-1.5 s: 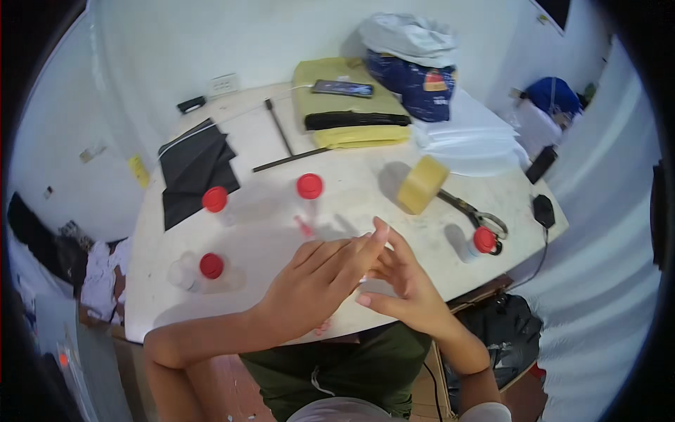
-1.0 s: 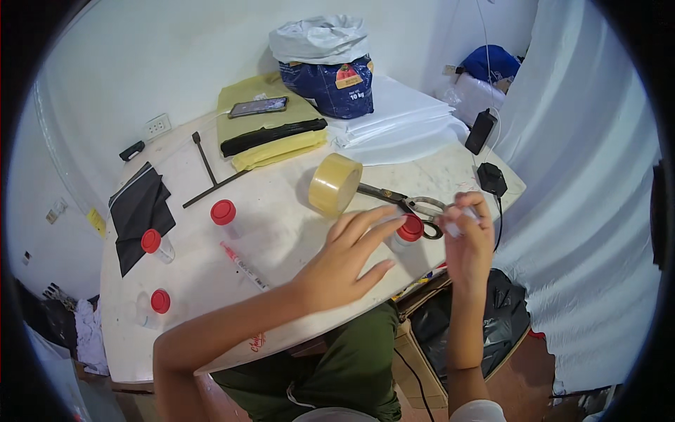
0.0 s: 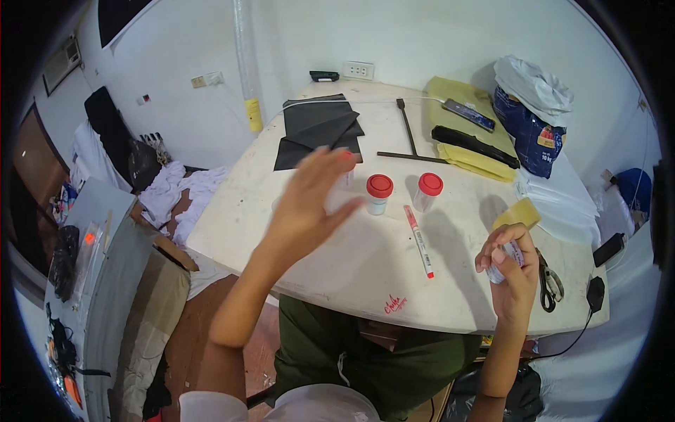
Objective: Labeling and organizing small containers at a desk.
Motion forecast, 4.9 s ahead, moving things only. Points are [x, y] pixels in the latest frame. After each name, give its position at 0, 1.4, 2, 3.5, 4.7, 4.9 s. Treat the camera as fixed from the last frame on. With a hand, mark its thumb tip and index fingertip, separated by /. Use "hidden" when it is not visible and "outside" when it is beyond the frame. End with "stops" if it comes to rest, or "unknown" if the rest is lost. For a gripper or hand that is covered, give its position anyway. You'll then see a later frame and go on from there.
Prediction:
clear plastic specimen cup: hidden [368, 286] [373, 285] [365, 288] [350, 297] [340, 283]
white paper label: [505, 262] [385, 264] [415, 252] [374, 269] [350, 282] [335, 283]
left hand: [352, 202]/[346, 159] [368, 307]/[352, 228] [375, 305]/[359, 230] [363, 306]/[354, 235] [344, 294]/[352, 238] [321, 258]/[337, 228]
right hand: [494, 253]/[501, 243] [377, 266]/[380, 265] [431, 250]/[414, 245] [372, 266]/[368, 241] [363, 277]/[357, 287] [369, 219]/[354, 241]

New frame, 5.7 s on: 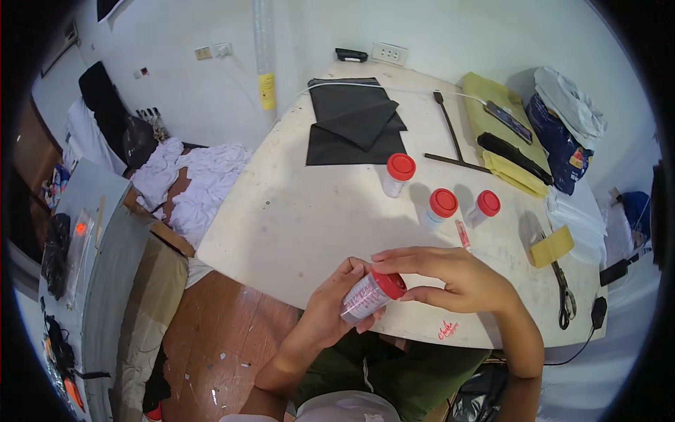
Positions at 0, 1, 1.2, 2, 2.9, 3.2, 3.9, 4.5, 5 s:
clear plastic specimen cup: [365, 299] [452, 311] [454, 297] [503, 228] [502, 206] [501, 198] stops
red screw lid: [389, 282] [461, 297] [472, 295] [518, 218] [513, 196] [511, 188] stops
white paper label: [364, 300] hidden hidden hidden hidden [501, 199] stops
clear plastic specimen cup: [435, 216] [435, 216] [435, 216] [435, 216] [435, 216] [433, 229] [430, 297] [439, 284] [418, 264]
red screw lid: [443, 203] [443, 203] [443, 203] [443, 203] [443, 203] [445, 216] [480, 277] [508, 241] [508, 241]
white paper label: [433, 217] [433, 217] [433, 217] [433, 217] [433, 217] [430, 241] [419, 301] [426, 289] [487, 255]
specimen cup with red lid: [482, 209] [482, 209] [482, 209] [482, 209] [485, 181] stops
left hand: [353, 262]/[373, 263] [436, 305]/[477, 300] [445, 295]/[481, 269] outside outside outside [411, 260]/[432, 304] [431, 286]/[429, 280] [401, 288]/[406, 249]
right hand: [409, 298]/[379, 265] [453, 292]/[449, 286] [464, 275]/[459, 279] [507, 212]/[517, 212] [470, 190]/[480, 160] [430, 227]/[437, 205] [458, 300]/[466, 274] [470, 295]/[466, 270] [484, 278]/[474, 271]

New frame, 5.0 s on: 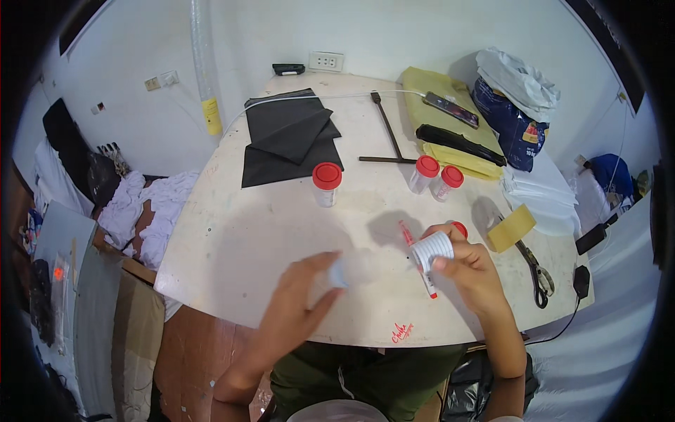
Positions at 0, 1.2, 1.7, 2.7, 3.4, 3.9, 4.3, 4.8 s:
clear plastic specimen cup: [353, 270] [268, 247] stops
white paper label: [431, 250] [372, 285] [374, 280] [386, 274] [377, 271] [385, 272] stops
white marker with red end: [423, 271] [423, 271] [423, 271] [423, 271] [435, 267] [395, 364] [465, 337] [536, 293]
translucent red marker cap: [406, 233] [406, 233] [406, 233] [406, 233] [410, 263] hidden hidden hidden
left hand: [343, 296]/[340, 257] [353, 301]/[353, 282] [363, 319]/[372, 296] [363, 308]/[383, 289] [369, 309]/[394, 284] [376, 373]/[359, 362] [381, 417]/[358, 415] [350, 268]/[354, 241]
right hand: [427, 275]/[416, 268] [398, 283]/[410, 280] [410, 287]/[387, 265] [395, 278]/[389, 244] [441, 292]/[433, 262] [422, 387]/[413, 382] [473, 408]/[455, 398] [529, 349]/[521, 310]

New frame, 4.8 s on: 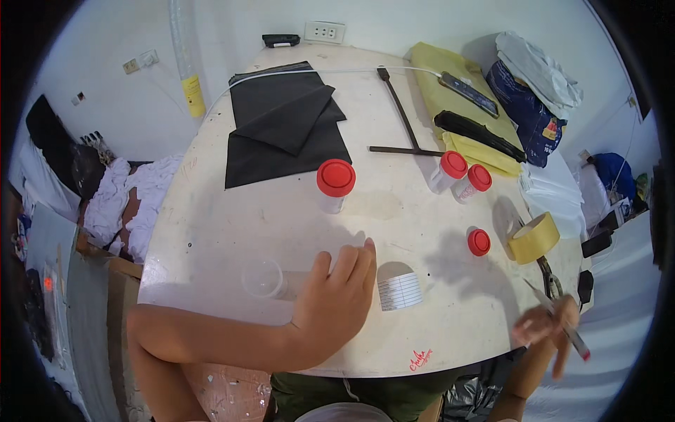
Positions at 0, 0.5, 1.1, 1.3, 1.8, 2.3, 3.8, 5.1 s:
white paper label: [400, 291] [393, 304] [386, 324] [379, 328] [373, 326] [370, 328] [367, 336] [368, 328]
white marker with red end: [561, 324] [439, 306] [427, 258] [421, 261] [433, 264] stops
left hand: [361, 287]/[366, 255] [386, 356]/[391, 327] [391, 384]/[394, 334] [378, 391]/[389, 341] [379, 372]/[385, 332] [369, 362]/[384, 332] [361, 350]/[378, 338] [370, 354]/[383, 331]
right hand: [543, 371]/[542, 337] [428, 320]/[440, 321] [401, 310]/[405, 293] [389, 314]/[407, 299] [389, 317]/[413, 309] [383, 307]/[419, 303] [385, 302]/[421, 303] [390, 300]/[425, 300]

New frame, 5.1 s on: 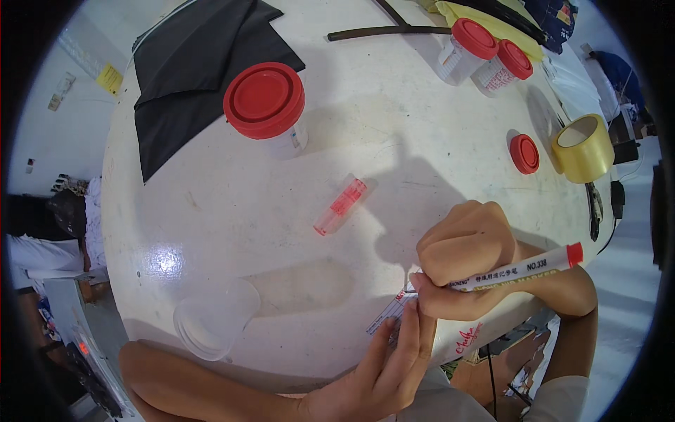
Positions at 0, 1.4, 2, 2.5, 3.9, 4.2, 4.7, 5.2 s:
white marker with red end: [504, 274] [508, 272] [514, 269] [512, 268] [504, 291] [505, 291] [510, 283] [509, 286]
left hand: [401, 348]/[413, 314] [413, 359]/[422, 315] [413, 358]/[422, 314] [415, 357]/[424, 313] [409, 361]/[414, 321] stops
right hand: [417, 273]/[471, 269] [420, 266]/[472, 265] [425, 263]/[477, 261] [424, 265]/[479, 261] [414, 287]/[464, 285] [417, 286]/[468, 282] stops

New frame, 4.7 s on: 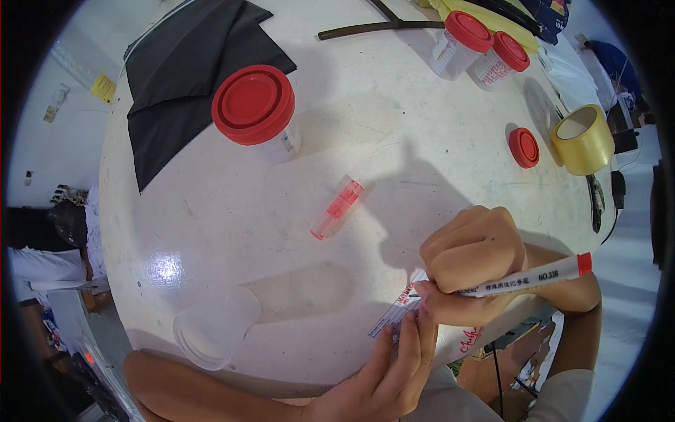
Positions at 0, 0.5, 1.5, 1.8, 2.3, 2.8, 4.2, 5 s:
white marker with red end: [513, 282] [512, 284] [513, 278] [515, 278] [516, 279] [519, 278] [522, 272] [528, 261]
left hand: [415, 362]/[415, 322] [415, 363]/[415, 323] [413, 361]/[421, 324] [411, 362]/[417, 324] [416, 358]/[419, 322] [416, 360]/[420, 321] [417, 355]/[420, 321] [416, 347]/[420, 324]
right hand: [421, 281]/[475, 275] [420, 283]/[472, 278] [422, 278]/[469, 275] [422, 277]/[468, 277] [424, 274]/[472, 275] [429, 270]/[478, 269] [432, 262]/[484, 264] [436, 258]/[488, 257]

